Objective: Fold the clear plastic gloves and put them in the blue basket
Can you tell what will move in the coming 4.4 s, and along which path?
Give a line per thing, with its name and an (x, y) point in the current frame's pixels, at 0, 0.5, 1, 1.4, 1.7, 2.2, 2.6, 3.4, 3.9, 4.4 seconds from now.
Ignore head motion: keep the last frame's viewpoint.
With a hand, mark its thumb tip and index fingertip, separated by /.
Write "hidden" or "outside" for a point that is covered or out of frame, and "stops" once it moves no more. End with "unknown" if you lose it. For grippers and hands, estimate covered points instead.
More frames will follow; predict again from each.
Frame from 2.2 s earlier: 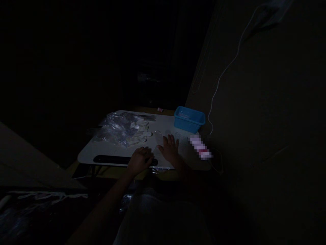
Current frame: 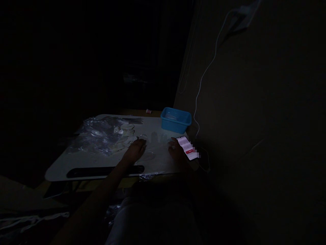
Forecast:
left hand: (145, 146)/(147, 142) (146, 146)/(148, 142) (151, 153)/(156, 145) stops
right hand: (171, 147)/(171, 138) (169, 150)/(168, 136) (169, 151)/(165, 140) (170, 150)/(167, 143) (169, 150)/(166, 142) (171, 150)/(167, 143) (171, 151)/(167, 147) (171, 150)/(168, 140) (170, 150)/(167, 142) (169, 151)/(165, 142)

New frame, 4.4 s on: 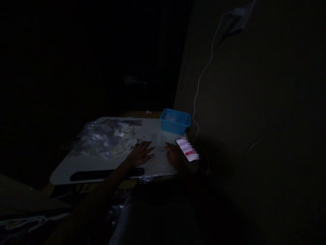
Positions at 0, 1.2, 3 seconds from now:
left hand: (152, 156)/(155, 148) (150, 151)/(152, 142) (139, 167)/(142, 157)
right hand: (168, 152)/(164, 144) (175, 156)/(171, 150) (170, 153)/(167, 149)

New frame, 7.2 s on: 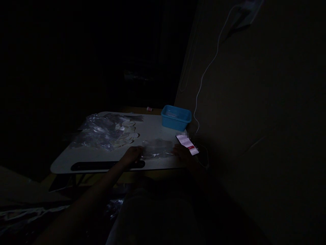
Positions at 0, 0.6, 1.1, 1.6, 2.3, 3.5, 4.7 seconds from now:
left hand: (144, 148)/(141, 157) (147, 160)/(145, 147) (147, 156)/(144, 147) (146, 156)/(144, 149) (145, 152)/(141, 147) (148, 156)/(142, 148) (146, 155)/(142, 150)
right hand: (173, 149)/(172, 148) (170, 157)/(170, 148) (169, 157)/(169, 148) (169, 157)/(168, 149) (169, 157)/(168, 149) (170, 157)/(168, 150) (172, 156)/(173, 152)

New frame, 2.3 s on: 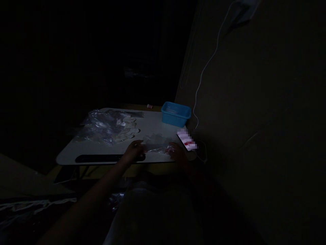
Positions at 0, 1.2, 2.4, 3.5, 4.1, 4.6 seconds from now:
left hand: (145, 146)/(141, 142) (148, 150)/(142, 143) (146, 149)/(142, 144) (143, 151)/(142, 144) (142, 149)/(139, 144) (150, 143)/(149, 137)

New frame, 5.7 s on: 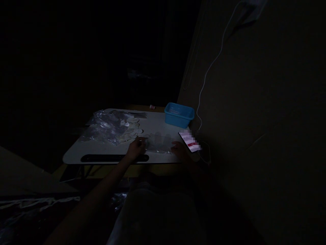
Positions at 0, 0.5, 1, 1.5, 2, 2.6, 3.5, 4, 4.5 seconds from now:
right hand: (172, 149)/(170, 144) (171, 148)/(170, 144) (171, 148)/(171, 144) (171, 148)/(170, 145) (171, 148)/(171, 145) (175, 146)/(173, 143) (172, 159)/(172, 152) (149, 151)/(150, 142) (162, 146)/(163, 139)

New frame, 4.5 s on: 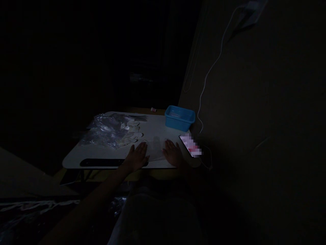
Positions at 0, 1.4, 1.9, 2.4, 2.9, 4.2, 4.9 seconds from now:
left hand: (147, 156)/(148, 146) (159, 150)/(156, 142) unknown
right hand: (162, 150)/(163, 142) (166, 148)/(169, 141) (173, 145)/(174, 140) (153, 149)/(156, 141) (162, 149)/(165, 142) (165, 149)/(168, 142) (173, 145)/(174, 139)

